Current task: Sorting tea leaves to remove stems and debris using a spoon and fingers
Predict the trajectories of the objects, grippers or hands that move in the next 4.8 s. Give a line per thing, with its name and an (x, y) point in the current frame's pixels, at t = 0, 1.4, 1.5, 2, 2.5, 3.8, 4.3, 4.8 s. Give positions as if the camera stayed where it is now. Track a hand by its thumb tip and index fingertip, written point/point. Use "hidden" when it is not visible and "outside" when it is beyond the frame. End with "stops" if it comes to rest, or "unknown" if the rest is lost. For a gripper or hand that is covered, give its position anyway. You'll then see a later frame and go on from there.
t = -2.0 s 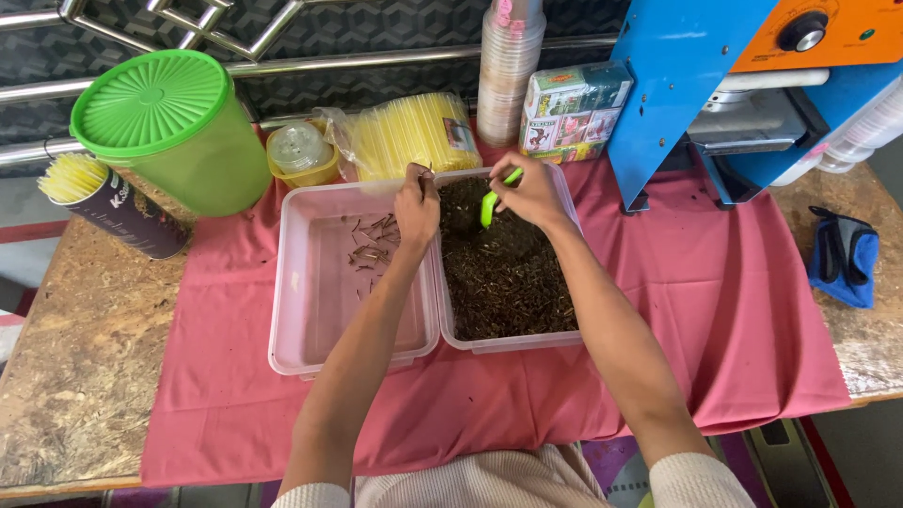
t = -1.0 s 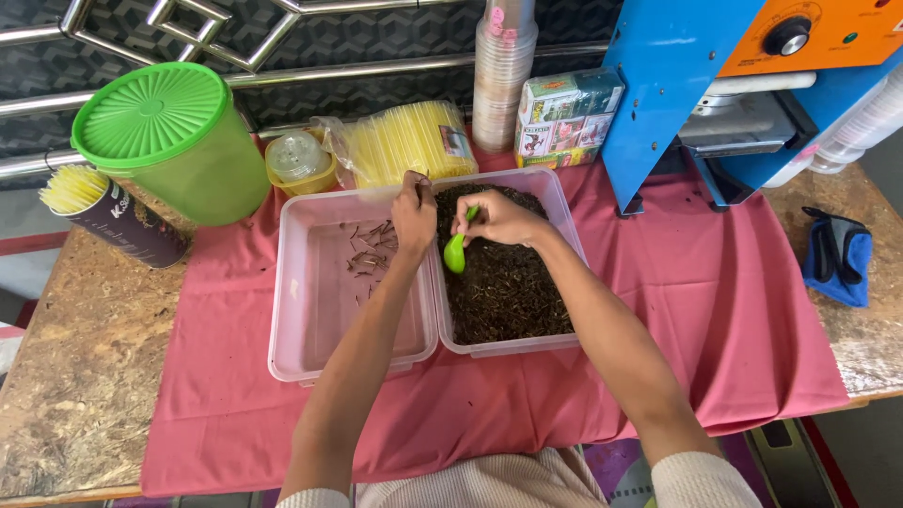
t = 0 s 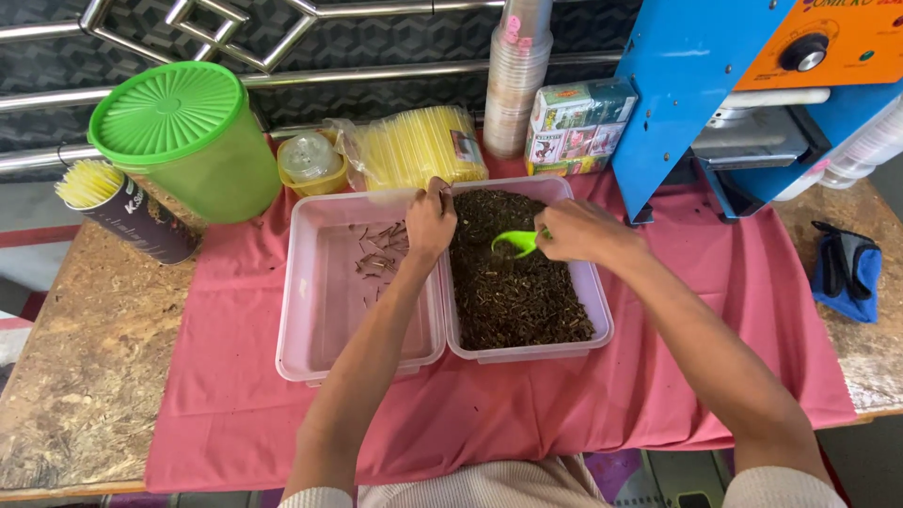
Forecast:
green plastic spoon: (521, 240) (527, 255) (519, 237) (489, 232) (479, 231) (482, 208) (485, 197) (486, 198)
left hand: (444, 192)/(447, 196) (453, 194)/(455, 202) (453, 195)/(455, 202) (453, 195)/(454, 204) (453, 198)/(454, 207) (455, 199)/(456, 199) (467, 203)/(470, 201) (469, 209)/(468, 207)
right hand: (543, 246)/(550, 249) (536, 246)/(554, 263) (527, 232)/(542, 246) (498, 238)/(515, 232) (485, 240)/(499, 217) (482, 213)/(495, 204) (493, 210)/(496, 193) (496, 207)/(497, 194)

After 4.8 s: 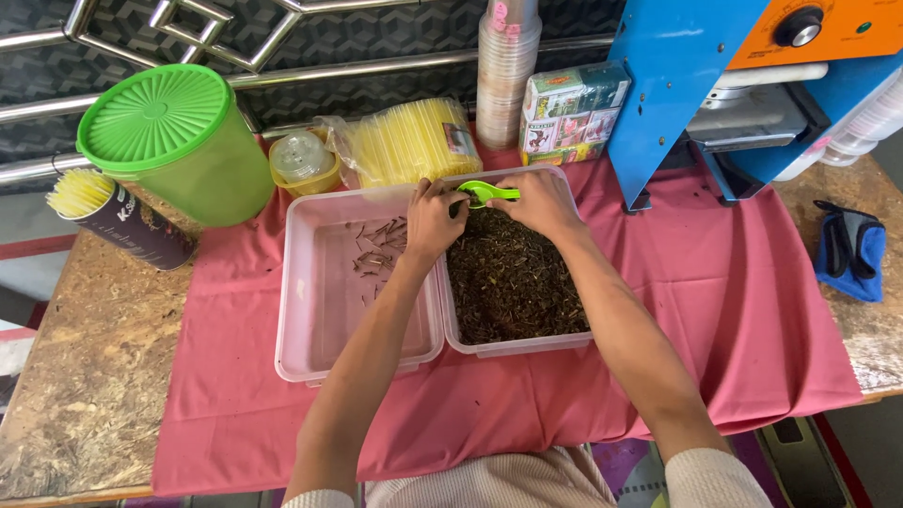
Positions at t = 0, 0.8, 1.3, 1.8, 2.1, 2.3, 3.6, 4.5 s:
left hand: (467, 203)/(466, 201) (477, 218)/(475, 214) (475, 220)/(472, 217) (473, 216)/(470, 211) (471, 202)/(470, 194) stops
right hand: (494, 200)/(495, 186) (498, 193)/(503, 189) (498, 192)/(501, 191) (499, 191)/(501, 189) (505, 180)/(503, 175) (505, 174)/(505, 169) (507, 174)/(507, 178) (506, 174)/(507, 177)

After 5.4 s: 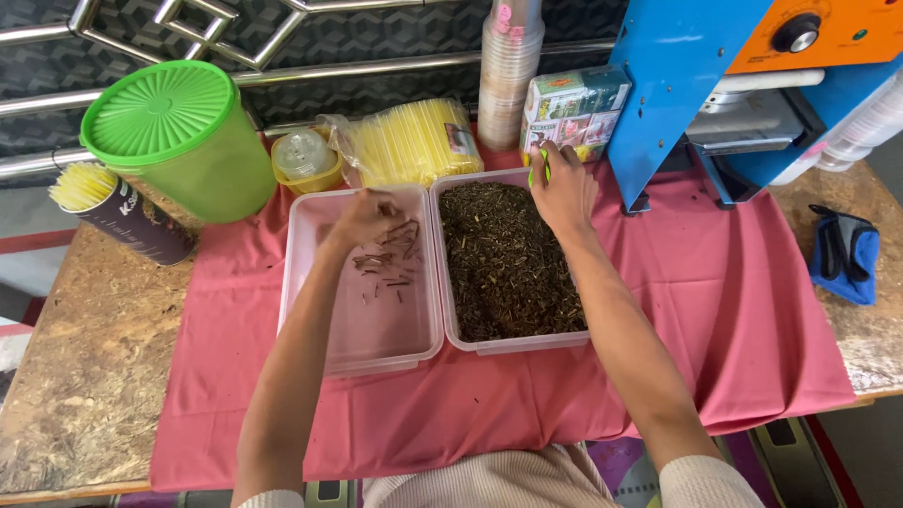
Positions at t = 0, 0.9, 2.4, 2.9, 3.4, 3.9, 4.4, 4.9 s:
green plastic spoon: (538, 165) (525, 171) (510, 226) (492, 241) (480, 232) (496, 203) (495, 214) (488, 215)
left hand: (413, 225)/(405, 219) (482, 198)/(483, 199) (468, 186)/(457, 211) stops
right hand: (532, 151)/(540, 156) (519, 158)/(521, 171) (499, 175)/(518, 204) (475, 195)/(500, 217) (472, 192)/(493, 216) (484, 176)/(503, 187) (490, 175)/(510, 203) (488, 193)/(488, 214)

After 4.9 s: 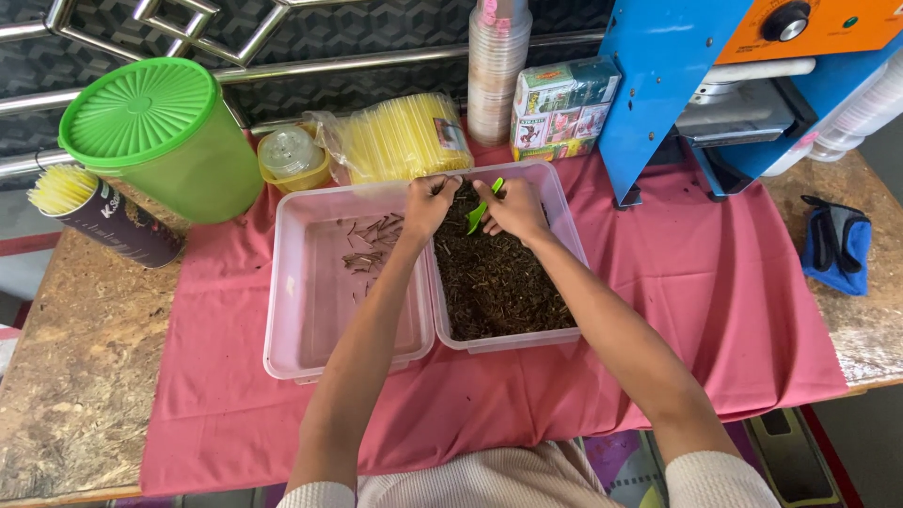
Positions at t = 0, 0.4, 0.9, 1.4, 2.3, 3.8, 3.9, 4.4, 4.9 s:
green plastic spoon: (478, 212) (481, 209) (482, 197) (502, 172) (499, 167) (503, 189) stops
left hand: (457, 178)/(445, 207) (457, 180)/(447, 209) (441, 164)/(449, 188) (460, 180)/(464, 167) (449, 178)/(457, 177) (452, 184)/(458, 181) stops
right hand: (478, 189)/(478, 211) (477, 191)/(478, 209) (501, 166)/(497, 179) (529, 148)/(517, 166) (499, 158)/(507, 162) (514, 158)/(526, 178) stops

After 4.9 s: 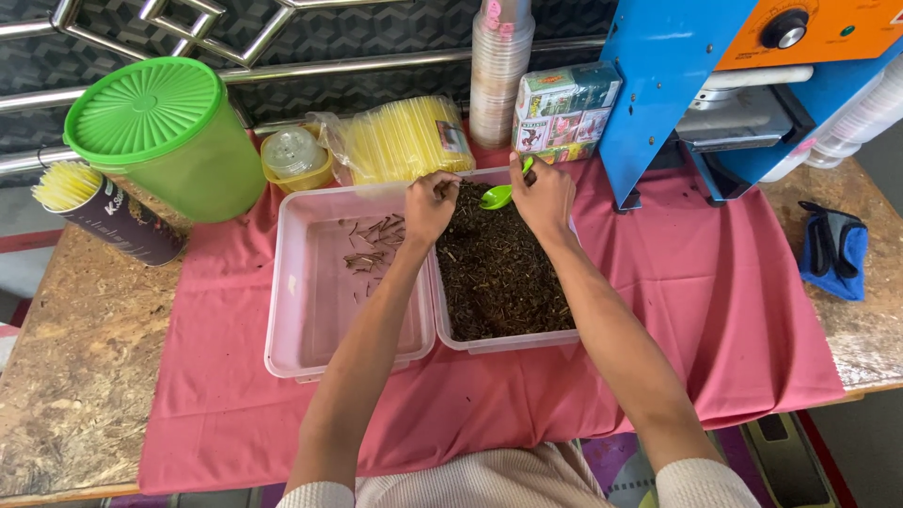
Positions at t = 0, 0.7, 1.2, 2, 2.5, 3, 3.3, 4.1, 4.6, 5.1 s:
green plastic spoon: (501, 193) (502, 188) (503, 183) (499, 166) (497, 168) (490, 215) (486, 213) (491, 196) (490, 188) (491, 161)
left hand: (454, 187)/(462, 184) (455, 174)/(451, 195) (470, 199)/(477, 184) (457, 187)/(461, 179) (453, 181)/(455, 175) stops
right hand: (515, 158)/(527, 185) (523, 157)/(519, 180) (528, 153)/(521, 172) (520, 150)/(513, 157) (516, 158)/(512, 160) (497, 181)/(494, 190) (488, 187)/(492, 201) (500, 176)/(503, 187) (511, 170)/(503, 173) (516, 160)/(505, 155)

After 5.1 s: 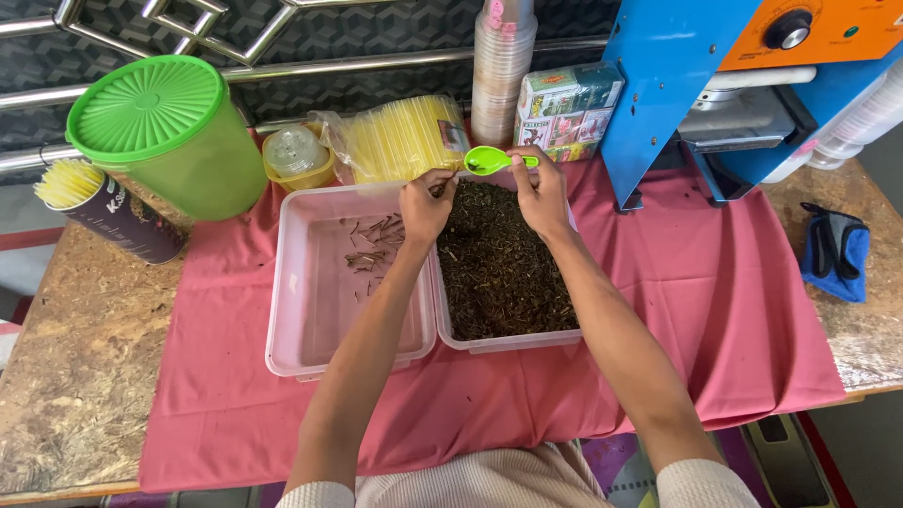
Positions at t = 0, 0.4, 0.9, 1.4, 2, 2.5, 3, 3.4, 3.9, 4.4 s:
green plastic spoon: (492, 161) (497, 162) (493, 169) (493, 170) (494, 172) (484, 165) (490, 175) stops
left hand: (453, 179)/(453, 177) (458, 180)/(458, 173) (468, 188)/(472, 182) (468, 187)/(471, 182) (472, 191)/(474, 188) (456, 177)/(456, 175) (458, 175)/(456, 176) (462, 181)/(459, 178) (400, 204)/(400, 198) (358, 220)/(350, 222)
right hand: (518, 160)/(507, 154) (517, 155)/(508, 151) (514, 160)/(505, 158) (513, 161)/(504, 159) (516, 162)/(505, 161) (495, 174)/(490, 171) (509, 165)/(505, 166) stops

